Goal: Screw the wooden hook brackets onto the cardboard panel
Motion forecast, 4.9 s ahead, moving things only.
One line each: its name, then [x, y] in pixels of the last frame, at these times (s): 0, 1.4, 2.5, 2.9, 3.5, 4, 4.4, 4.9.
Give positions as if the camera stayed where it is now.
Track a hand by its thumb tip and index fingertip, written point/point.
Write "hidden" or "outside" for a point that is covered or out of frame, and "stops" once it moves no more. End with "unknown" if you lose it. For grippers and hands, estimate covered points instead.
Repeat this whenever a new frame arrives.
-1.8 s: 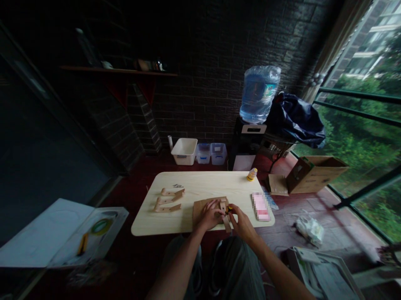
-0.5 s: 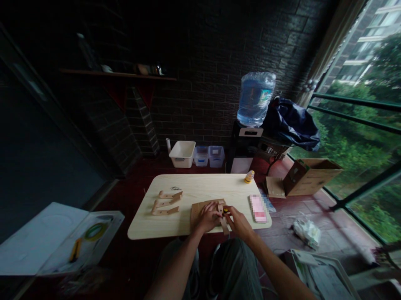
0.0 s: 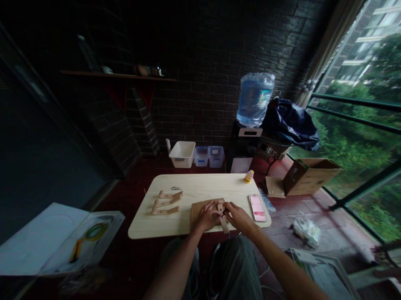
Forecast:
left hand: [220, 219]/[221, 217] [220, 219]/[221, 217] [220, 218]/[221, 217] [219, 218]/[220, 217] [218, 219]/[218, 208] [218, 226]/[218, 204] stops

